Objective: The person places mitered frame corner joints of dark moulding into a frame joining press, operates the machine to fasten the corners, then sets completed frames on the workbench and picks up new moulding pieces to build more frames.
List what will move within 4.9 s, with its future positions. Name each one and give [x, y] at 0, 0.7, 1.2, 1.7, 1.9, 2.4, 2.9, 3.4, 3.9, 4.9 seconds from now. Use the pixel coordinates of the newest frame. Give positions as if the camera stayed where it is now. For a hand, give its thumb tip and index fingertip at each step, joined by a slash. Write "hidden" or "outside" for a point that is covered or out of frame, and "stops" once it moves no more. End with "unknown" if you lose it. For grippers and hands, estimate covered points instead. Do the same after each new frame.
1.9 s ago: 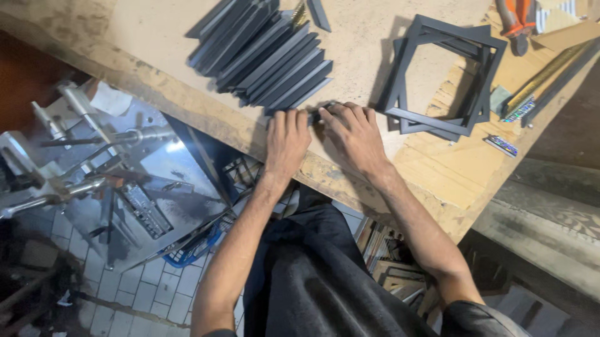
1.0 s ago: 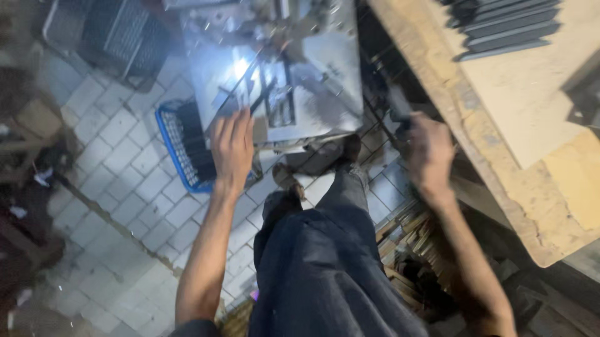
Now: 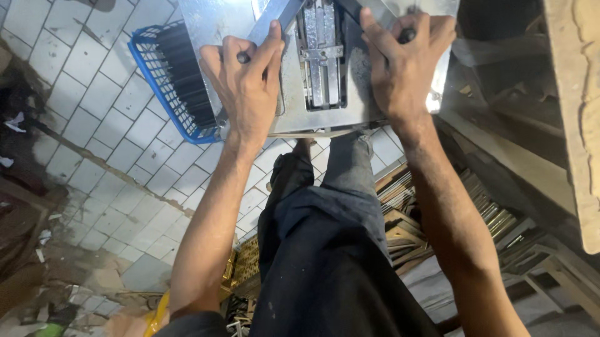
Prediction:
dark moulding strip: [286, 19] [285, 25] [289, 11] [285, 6] [279, 13] [290, 46] [281, 73] stops
dark moulding strip: [354, 13] [359, 23] outside [345, 5] [355, 2] [355, 58] stops
dark moulding strip: hidden hidden hidden hidden hidden hidden outside outside outside [437, 63]
dark moulding strip: hidden hidden hidden hidden hidden hidden outside outside outside [596, 82]
left hand: [283, 48]/[282, 27] [282, 46]/[280, 28] [281, 33]/[278, 14] [281, 36]/[279, 29] [278, 21]/[267, 9] [325, 80]/[320, 57] outside [565, 24]/[574, 17] [568, 36]/outside [425, 100]/[415, 70]
right hand: [373, 44]/[365, 22] [371, 38]/[368, 29] [366, 25]/[365, 3] [364, 25]/outside [362, 16]/outside [540, 31]/outside outside outside outside outside/[586, 104]

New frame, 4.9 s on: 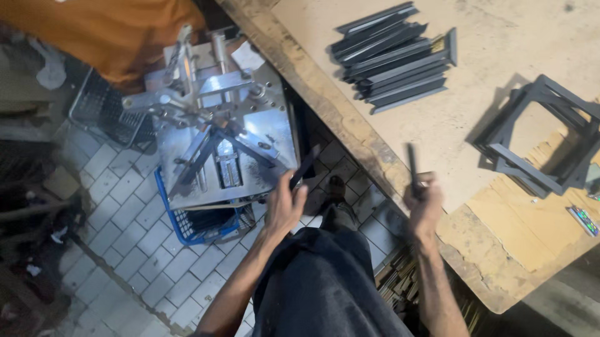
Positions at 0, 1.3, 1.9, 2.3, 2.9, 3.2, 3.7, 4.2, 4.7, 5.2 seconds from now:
dark moulding strip: [199, 159] [199, 159] [199, 159] [199, 159] [199, 159] [199, 159] [199, 159] [232, 198] [253, 196] [245, 199]
dark moulding strip: [248, 151] [248, 151] [248, 151] [248, 151] [248, 151] [248, 151] [248, 151] [215, 163] [222, 203] [214, 206]
dark moulding strip: [305, 167] [205, 159] [219, 145] [219, 150] [221, 144] [217, 143] [215, 145] [207, 148] [215, 143] [214, 153]
dark moulding strip: [413, 170] [236, 167] [248, 138] [248, 140] [250, 137] [248, 133] [252, 137] [249, 137] [246, 137] [245, 144]
left hand: [302, 187]/[294, 171] [194, 175]/[190, 166] [214, 163]/[211, 152] [215, 165]/[211, 156] [217, 162]/[215, 157] [214, 156]/[212, 149] [212, 160]/[210, 150] [218, 193]/[230, 183] [215, 159]/[209, 149] [215, 167]/[208, 156]
right hand: [438, 180]/[418, 184] [264, 178]/[252, 161] [261, 152]/[256, 142] [264, 156]/[256, 144] [266, 153]/[259, 141] [262, 148]/[255, 137] [270, 153]/[261, 140] [259, 165]/[240, 150] [268, 154]/[263, 143] [266, 160]/[257, 147]

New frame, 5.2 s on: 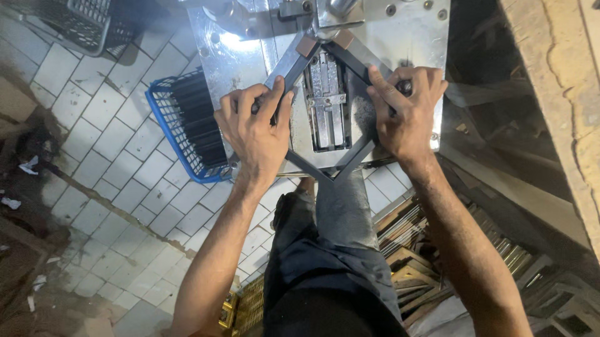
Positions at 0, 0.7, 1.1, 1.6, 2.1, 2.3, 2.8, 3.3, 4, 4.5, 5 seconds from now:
dark moulding strip: [355, 157] [354, 159] [353, 160] [336, 181] [336, 194] [308, 162] [305, 165] [305, 167] [306, 168] [301, 159] [473, 139]
dark moulding strip: [307, 166] [306, 167] [304, 162] [291, 175] [283, 158] [296, 88] [292, 74] [295, 75] [291, 80] [287, 71] [317, 150]
dark moulding strip: [293, 75] [294, 75] [294, 80] [324, 82] [325, 94] [370, 66] [355, 67] [351, 67] [350, 69] [350, 56] [370, 110]
dark moulding strip: [352, 64] [350, 61] [354, 73] [375, 105] [383, 142] [368, 157] [357, 155] [355, 158] [356, 161] [349, 154] [424, 158]
left hand: [291, 99]/[284, 81] [294, 96]/[285, 79] [293, 101]/[285, 85] [283, 76]/[263, 44] [214, 82]/[215, 54] [273, 132]/[254, 107] [290, 97]/[281, 79] [294, 93]/[283, 80] [291, 96]/[269, 78] [285, 91]/[230, 81] [324, 180]/[318, 164]
right hand: [370, 92]/[366, 70] [370, 88]/[368, 71] [369, 97]/[368, 77] [362, 130]/[339, 93] [373, 112]/[390, 89] [378, 116]/[396, 101] [357, 85]/[363, 64] [367, 90]/[369, 77] [365, 94]/[366, 74] [362, 77]/[362, 53] [365, 213]/[354, 197]

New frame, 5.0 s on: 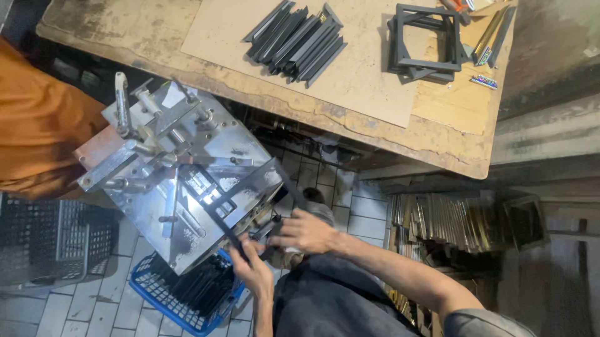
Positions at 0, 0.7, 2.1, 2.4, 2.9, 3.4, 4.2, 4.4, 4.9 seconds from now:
dark moulding strip: [304, 159] [407, 69] [422, 56] stops
dark moulding strip: [223, 225] [394, 38] [399, 27] stops
dark moulding strip: [242, 184] [431, 4] hidden hidden hidden hidden hidden hidden hidden
dark moulding strip: [292, 187] [458, 31] hidden hidden hidden hidden hidden hidden hidden
dark moulding strip: hidden hidden [221, 226] [199, 253] [189, 198] [182, 190] stops
dark moulding strip: hidden hidden [329, 100] [324, 101] [227, 172] [216, 169] stops
left hand: [247, 242]/[243, 237] [313, 85]/[298, 58] [233, 239]/[227, 236] [211, 268]/[201, 262] [191, 225]/[185, 216] [192, 209]/[184, 201] stops
right hand: [288, 245]/[270, 239] [416, 81]/[416, 70] [344, 97]/[338, 92] [333, 93]/[330, 85] [250, 181]/[228, 172] [230, 175]/[218, 166] stops

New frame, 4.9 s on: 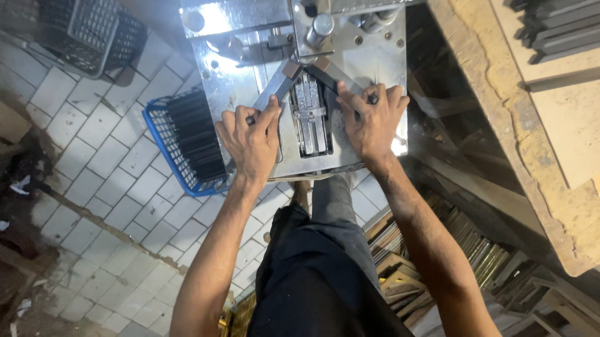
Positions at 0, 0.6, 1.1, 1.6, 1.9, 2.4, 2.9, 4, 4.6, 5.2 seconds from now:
dark moulding strip: [283, 91] [280, 92] [278, 90] [280, 136] [285, 137] stops
dark moulding strip: [326, 81] [327, 83] [326, 72] [346, 96] [347, 100] [347, 100] [347, 100] [347, 100] [328, 109] [335, 142]
dark moulding strip: [565, 80] [565, 80] [565, 80] [565, 80] [565, 80] [544, 26] [581, 35] [323, 237] [268, 177] [284, 88]
dark moulding strip: hidden hidden hidden hidden hidden [569, 36] [582, 42] [308, 221] [325, 88] [345, 103]
left hand: [278, 113]/[278, 100] [279, 114]/[278, 102] [279, 98]/[274, 83] [264, 175]/[250, 155] [315, 193]/[311, 176] [381, 167]/[378, 150] [360, 187]/[358, 171] [304, 237]/[299, 223] [253, 198]/[249, 184] [278, 106]/[276, 104]
right hand: [341, 101]/[338, 85] [341, 104]/[343, 90] [334, 85]/[342, 74] [393, 136]/[427, 93] [535, 105]/[571, 75] [550, 63]/[573, 43] [577, 53]/outside [330, 228]/[318, 229] [344, 123]/[334, 94] [363, 129]/[357, 110]

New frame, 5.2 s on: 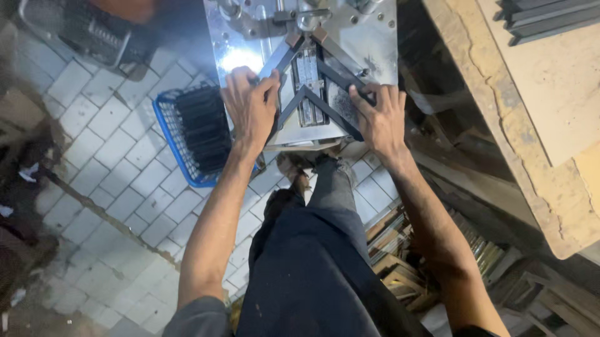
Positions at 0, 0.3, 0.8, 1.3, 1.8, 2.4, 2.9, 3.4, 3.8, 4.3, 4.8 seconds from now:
dark moulding strip: [284, 114] [284, 114] [284, 114] [284, 114] [284, 114] [284, 114] [336, 143] [332, 134] [329, 127] [329, 129] [328, 124]
dark moulding strip: [333, 113] [333, 113] [333, 113] [333, 113] [333, 113] [333, 113] [310, 83] [293, 136] stops
dark moulding strip: [284, 64] [277, 65] [285, 73] [284, 74] [285, 76] [287, 59] [287, 62] [287, 66] [284, 73] stops
dark moulding strip: [339, 79] [347, 75] [335, 66] [322, 60] [323, 62] [323, 57] [325, 57] [326, 56] [325, 60] stops
left hand: [279, 81]/[277, 80] [256, 95]/[241, 69] [271, 106]/[273, 93] [279, 98]/[276, 85] [277, 98]/[277, 89] [274, 89]/[279, 77] [315, 128]/[320, 114] [278, 91]/[276, 79] [283, 89]/[276, 77] stops
right hand: [356, 108]/[351, 88] [417, 97]/[430, 71] [356, 100]/[353, 83] [342, 88]/[337, 77] [342, 87]/[339, 77] [342, 82]/[334, 64] [337, 93]/[332, 77] [349, 85]/[346, 71] [343, 87]/[343, 71] [342, 87]/[341, 72] [345, 94]/[342, 74]

